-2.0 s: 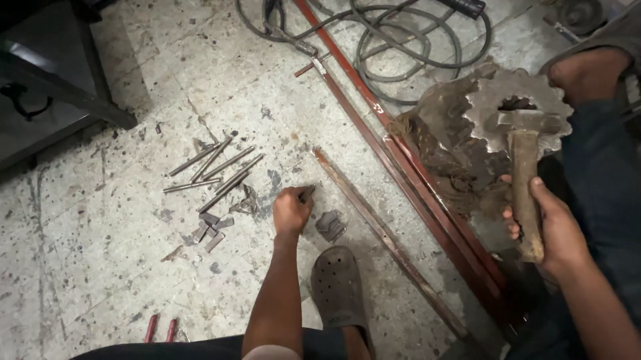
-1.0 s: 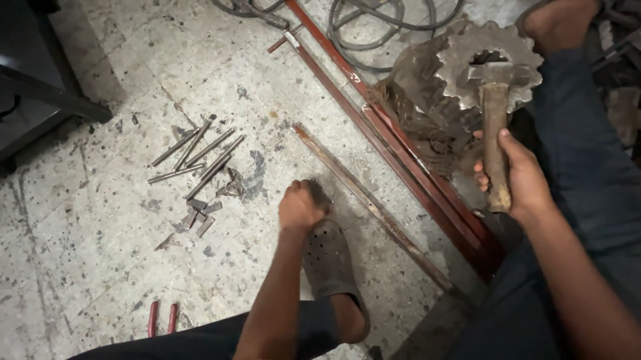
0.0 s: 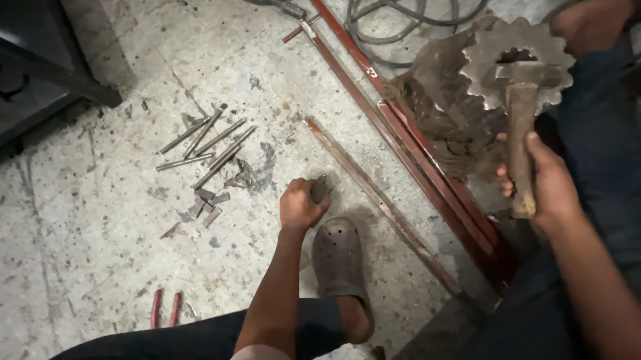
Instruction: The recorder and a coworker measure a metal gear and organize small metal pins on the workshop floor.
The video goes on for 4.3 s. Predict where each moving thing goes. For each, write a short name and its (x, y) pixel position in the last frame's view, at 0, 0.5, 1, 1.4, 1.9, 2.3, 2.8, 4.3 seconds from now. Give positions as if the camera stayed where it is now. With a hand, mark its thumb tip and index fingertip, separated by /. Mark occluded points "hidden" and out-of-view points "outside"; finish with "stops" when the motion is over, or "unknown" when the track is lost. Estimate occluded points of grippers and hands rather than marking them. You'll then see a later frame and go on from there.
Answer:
stack of small flat metal pieces: (320, 189) (322, 186) (322, 187) (325, 186) (322, 185) (322, 184) (322, 182) (309, 169)
left hand: (327, 197)/(316, 185) (332, 196)/(319, 179) (330, 194)/(316, 180) (328, 194)/(316, 176) (322, 193)/(312, 172) (321, 191)/(311, 165) (316, 196)/(308, 164) (313, 182)/(303, 161)
right hand: (532, 134)/(500, 139) (534, 134)/(501, 139) (454, 170)/(454, 160) (338, 191)/(336, 164) (332, 201)/(331, 167) (329, 201)/(329, 167) (328, 196)/(328, 163) (361, 201)/(356, 182)

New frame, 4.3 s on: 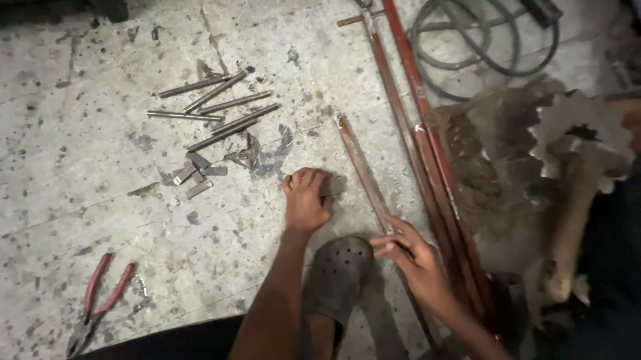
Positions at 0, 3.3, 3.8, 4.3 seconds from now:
stack of small flat metal pieces: (334, 186) (135, 213) stops
left hand: (330, 199)/(327, 174) outside outside outside

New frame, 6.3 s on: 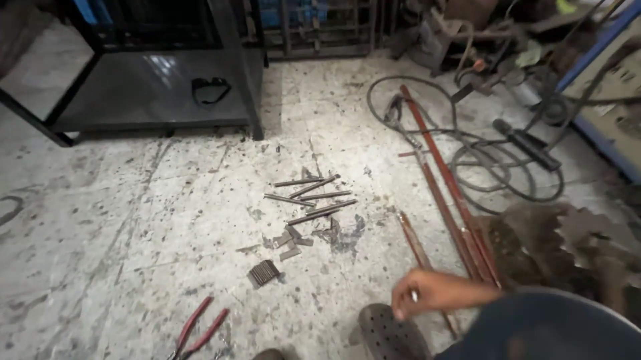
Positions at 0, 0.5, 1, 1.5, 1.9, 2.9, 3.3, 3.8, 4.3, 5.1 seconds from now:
bunch of steel pins: (311, 197) (311, 197) (311, 197) (311, 197) (311, 197) (340, 189) (349, 187) (367, 209) (378, 231) (468, 238)
right hand: (402, 311)/(402, 311) (365, 206)/(364, 202) (404, 276)/(412, 277) (408, 268)/(419, 269) (368, 196)/(369, 193) (358, 191)/(359, 182) (368, 196)/(369, 191) (373, 222)/(385, 221) (385, 231)/(396, 231) (509, 263)/(514, 274)

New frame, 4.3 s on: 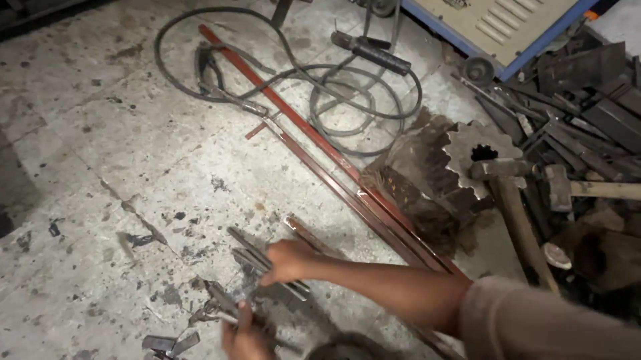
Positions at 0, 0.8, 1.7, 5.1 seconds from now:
bunch of steel pins: (265, 265) (360, 237) (387, 207) (348, 223)
left hand: (246, 305)/(243, 310) (385, 221)/(366, 221) (396, 213)/(382, 201) (385, 315)/(377, 313)
right hand: (269, 285)/(282, 269) (411, 253)/(421, 259) (517, 257)/(525, 274) (445, 289)/(437, 283)

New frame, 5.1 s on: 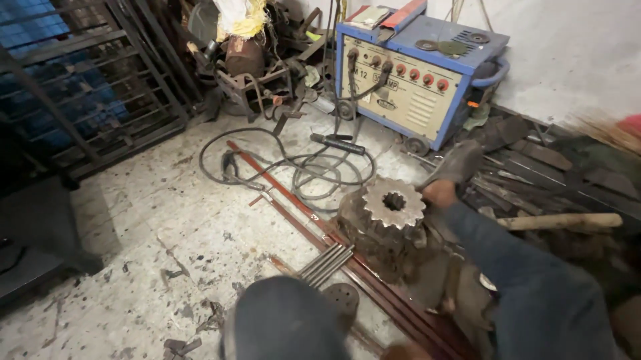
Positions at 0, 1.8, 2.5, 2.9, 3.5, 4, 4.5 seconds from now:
blue and yellow tape measure: hidden hidden (329, 255) (331, 252) (329, 259) (349, 257) (353, 258)
small white chalk piece: hidden hidden (454, 199) (456, 198) (418, 204) stops
right hand: (409, 323)/(404, 318) (412, 206)/(403, 198) (453, 201)/(455, 194) (456, 197)/(456, 189) (417, 206)/(416, 203) (410, 205)/(408, 198) (414, 207)/(412, 200)

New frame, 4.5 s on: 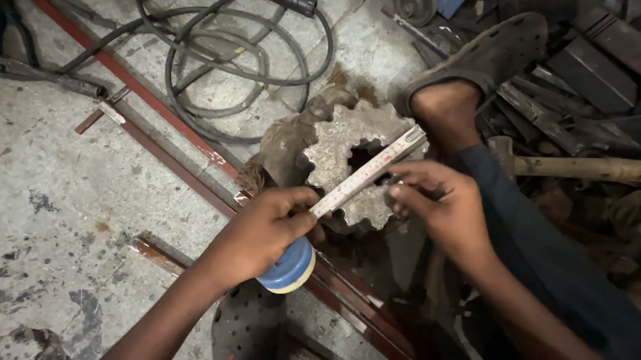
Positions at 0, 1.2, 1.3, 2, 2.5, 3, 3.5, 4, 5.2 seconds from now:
small white chalk piece: (399, 183) hidden hidden hidden (393, 178) (360, 215) (379, 175) stops
left hand: (313, 217)/(319, 224) (309, 220)/(315, 218) (314, 221)/(316, 225) (304, 225)/(311, 219) (305, 224)/(309, 205) (308, 225)/(315, 212) (309, 223)/(305, 198) (309, 226)/(306, 202) (312, 225)/(314, 219)
right hand: (394, 191)/(389, 174) (361, 263)/(329, 211) (362, 262)/(329, 212) (361, 312)/(338, 292) (397, 187)/(398, 175) (364, 220)/(358, 201) (388, 183)/(388, 170) stops

